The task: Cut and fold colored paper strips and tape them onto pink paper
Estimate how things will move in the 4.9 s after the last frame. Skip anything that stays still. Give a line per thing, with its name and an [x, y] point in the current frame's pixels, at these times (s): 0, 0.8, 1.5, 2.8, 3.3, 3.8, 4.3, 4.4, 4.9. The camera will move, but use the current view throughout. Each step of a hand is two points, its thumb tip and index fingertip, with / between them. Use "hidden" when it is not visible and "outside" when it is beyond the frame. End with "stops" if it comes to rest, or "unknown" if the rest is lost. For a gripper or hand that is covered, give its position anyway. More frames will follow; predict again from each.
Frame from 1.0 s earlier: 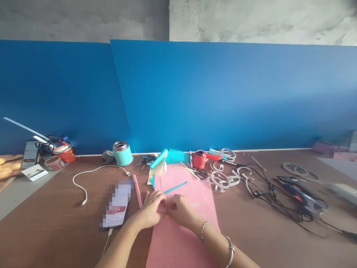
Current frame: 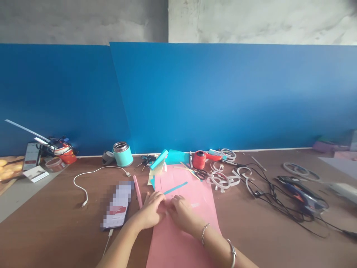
left hand: [159, 215]/[165, 207] [159, 215]/[165, 208] [161, 214]/[166, 207] [165, 210]/[165, 214] [164, 211]/[164, 215] [163, 203]/[163, 208] [168, 199]/[166, 205] stops
right hand: [174, 208]/[171, 214] [174, 208]/[172, 214] [173, 210]/[169, 212] [173, 207]/[172, 212] [173, 208]/[172, 212] [176, 205]/[170, 206] stops

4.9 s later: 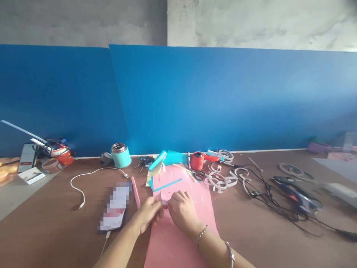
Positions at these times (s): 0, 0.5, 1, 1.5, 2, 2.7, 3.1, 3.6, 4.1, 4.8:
blue paper strip: [168, 185] [168, 185] [168, 185] [168, 185] [168, 185] [168, 185] [168, 185] [168, 185] [165, 180] [175, 179]
white tape backing strip: hidden hidden hidden hidden hidden [167, 203] [181, 196] [225, 198] [228, 198] [228, 198]
left hand: [167, 201]/[165, 207] [165, 201]/[162, 204] [165, 201]/[163, 206] [165, 203]/[166, 206] [167, 205]/[165, 210] [165, 207]/[165, 210] [160, 207]/[158, 209] [157, 209]/[155, 210] [150, 197]/[149, 199] [160, 184]/[163, 184]
right hand: [171, 204]/[171, 208] [172, 202]/[172, 209] [172, 206]/[166, 206] [172, 204]/[169, 207] [173, 207]/[168, 210] [173, 207]/[170, 211] [190, 193]/[188, 196] [229, 187]/[228, 187] [179, 176]/[176, 177] [184, 181]/[180, 177]

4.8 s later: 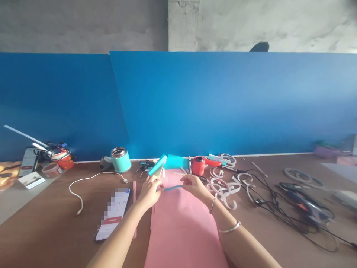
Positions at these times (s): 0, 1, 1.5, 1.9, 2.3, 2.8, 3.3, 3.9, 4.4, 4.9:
blue paper strip: [173, 188] [174, 199] [176, 204] [176, 212] [176, 210] [176, 208] [176, 212] stops
left hand: [160, 189]/[163, 190] [160, 202]/[160, 204] [161, 205]/[161, 206] [157, 208]/[157, 204] [162, 220]/[165, 211] [159, 212]/[159, 209] [156, 214]/[156, 209] [155, 216]/[157, 211] stops
right hand: [185, 187]/[181, 182] [192, 199]/[184, 190] [192, 204]/[187, 206] [196, 207]/[192, 207] [195, 209]/[192, 208] [196, 207]/[191, 207] [197, 211]/[192, 202] stops

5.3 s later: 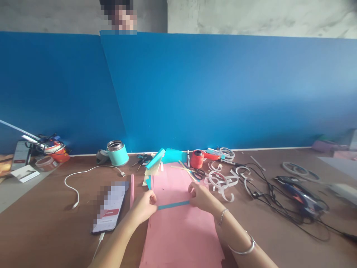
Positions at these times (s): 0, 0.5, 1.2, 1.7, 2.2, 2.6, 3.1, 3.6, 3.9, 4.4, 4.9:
left hand: [153, 209]/[155, 205] [152, 208]/[155, 204] [152, 209]/[155, 204] [152, 210]/[155, 204] [151, 209]/[156, 204] [153, 208]/[154, 206] [152, 199]/[157, 198] [172, 219]/[176, 207] [163, 220]/[169, 209] [157, 217]/[163, 210] [162, 221]/[165, 210]
right hand: [195, 203]/[190, 194] [195, 204]/[190, 194] [195, 204]/[190, 195] [195, 205]/[190, 196] [194, 204]/[189, 195] [195, 204]/[189, 195] [198, 191]/[193, 187] [191, 221]/[177, 202] [193, 224]/[177, 203] [199, 224]/[185, 202] [195, 193]/[193, 197]

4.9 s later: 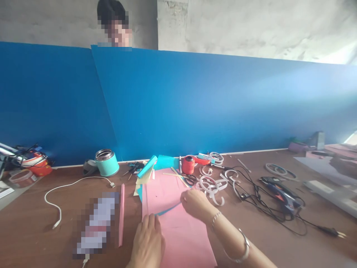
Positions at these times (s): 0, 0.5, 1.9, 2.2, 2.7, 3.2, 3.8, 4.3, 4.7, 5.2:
yellow paper strip: [180, 176] [181, 179] [162, 202] [162, 203] [163, 200] [166, 206] stops
left hand: [154, 233]/[158, 220] [152, 227]/[160, 218] [155, 205]/[153, 201] [153, 203]/[152, 209] [148, 202]/[146, 210] [149, 209]/[148, 216] [149, 211]/[148, 218] [148, 213]/[147, 219] stops
right hand: [187, 199]/[185, 204] [186, 198]/[185, 201] [172, 203]/[169, 205] [173, 202]/[168, 202] [180, 196]/[174, 197] [185, 200]/[178, 200] stops

